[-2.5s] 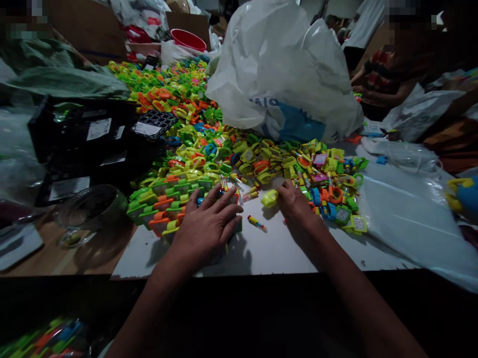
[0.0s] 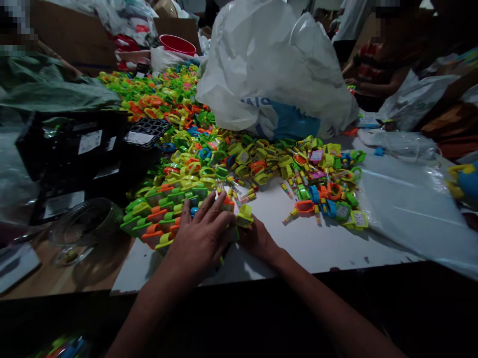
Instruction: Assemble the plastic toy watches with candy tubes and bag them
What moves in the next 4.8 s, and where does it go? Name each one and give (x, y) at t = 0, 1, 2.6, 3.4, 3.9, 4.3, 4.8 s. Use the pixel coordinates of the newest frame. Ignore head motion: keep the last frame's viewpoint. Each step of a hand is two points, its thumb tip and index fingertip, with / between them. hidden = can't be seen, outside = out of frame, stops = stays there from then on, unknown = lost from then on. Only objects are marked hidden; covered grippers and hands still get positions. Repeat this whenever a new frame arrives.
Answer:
tray filled with colorful toy watches: (187, 219) (186, 218) (199, 239) (186, 241) (200, 231) (207, 234) (202, 233)
yellow toy watch with candy tube: (245, 216) (242, 220) (246, 234) (244, 251) (244, 250) (249, 250) (279, 201)
left hand: (231, 230)/(234, 223) (225, 230)/(238, 213) (173, 281)/(185, 252) (233, 292)/(228, 271) (260, 263)/(258, 225) (264, 261)/(264, 234) (282, 224)/(293, 202)
right hand: (237, 228)/(233, 220) (234, 232)/(228, 220) (240, 252)/(235, 252) (236, 253)/(233, 253) (239, 246)/(236, 246) (248, 249)/(252, 249) (292, 200)/(285, 188)

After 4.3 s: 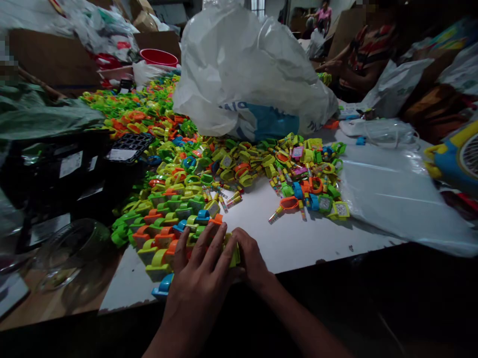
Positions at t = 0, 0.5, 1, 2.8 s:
tray filled with colorful toy watches: (183, 244) (178, 244) (174, 233) (173, 236)
yellow toy watch with candy tube: (234, 254) (261, 202) (248, 202) (248, 202)
blue toy watch with candy tube: (314, 203) (314, 203) (316, 198) (230, 245)
left hand: (240, 264)/(240, 237) (259, 225)/(268, 203) (232, 227)/(232, 207) (222, 245)/(232, 228)
right hand: (225, 254)/(233, 253) (270, 200)/(262, 189) (300, 203)/(304, 204) (226, 246)/(219, 239)

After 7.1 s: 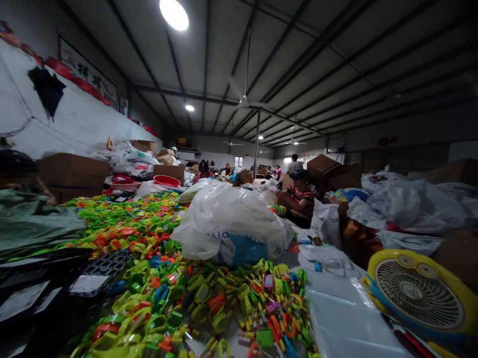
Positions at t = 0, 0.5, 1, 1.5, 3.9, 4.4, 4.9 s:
clear plastic bag: hidden (222, 354) (163, 310) (151, 309) hidden hidden outside

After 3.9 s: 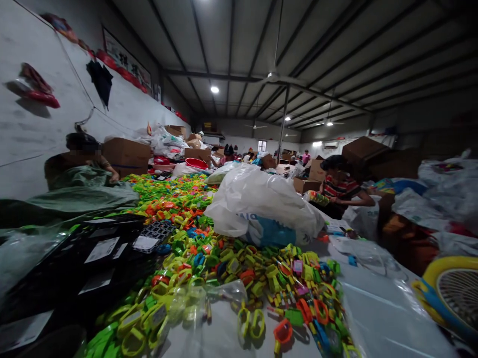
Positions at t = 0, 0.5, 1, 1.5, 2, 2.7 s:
clear plastic bag: hidden hidden (221, 353) outside outside outside

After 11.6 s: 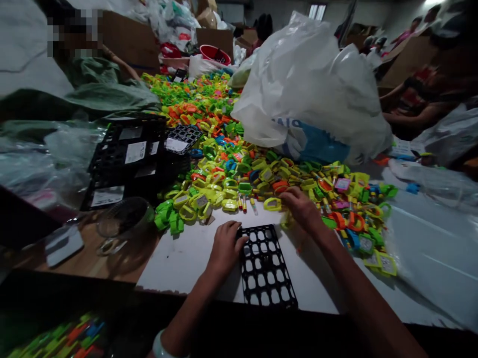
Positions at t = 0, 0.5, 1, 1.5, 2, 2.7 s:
yellow toy watch with candy tube: (273, 204) (254, 213) (241, 221) stops
orange toy watch with candy tube: (310, 231) (310, 231) (310, 231) (310, 228) (281, 216) (253, 217)
left hand: (245, 236)/(242, 224) (243, 246)/(240, 230) (239, 245)/(239, 230) (243, 243)/(240, 228) (243, 231)/(244, 230) (243, 230)/(243, 233)
right hand: (284, 203)/(279, 201) (241, 223)/(245, 220) (244, 229)/(241, 227) (306, 233)/(315, 240) (262, 227)/(264, 226) (261, 225)/(256, 220)

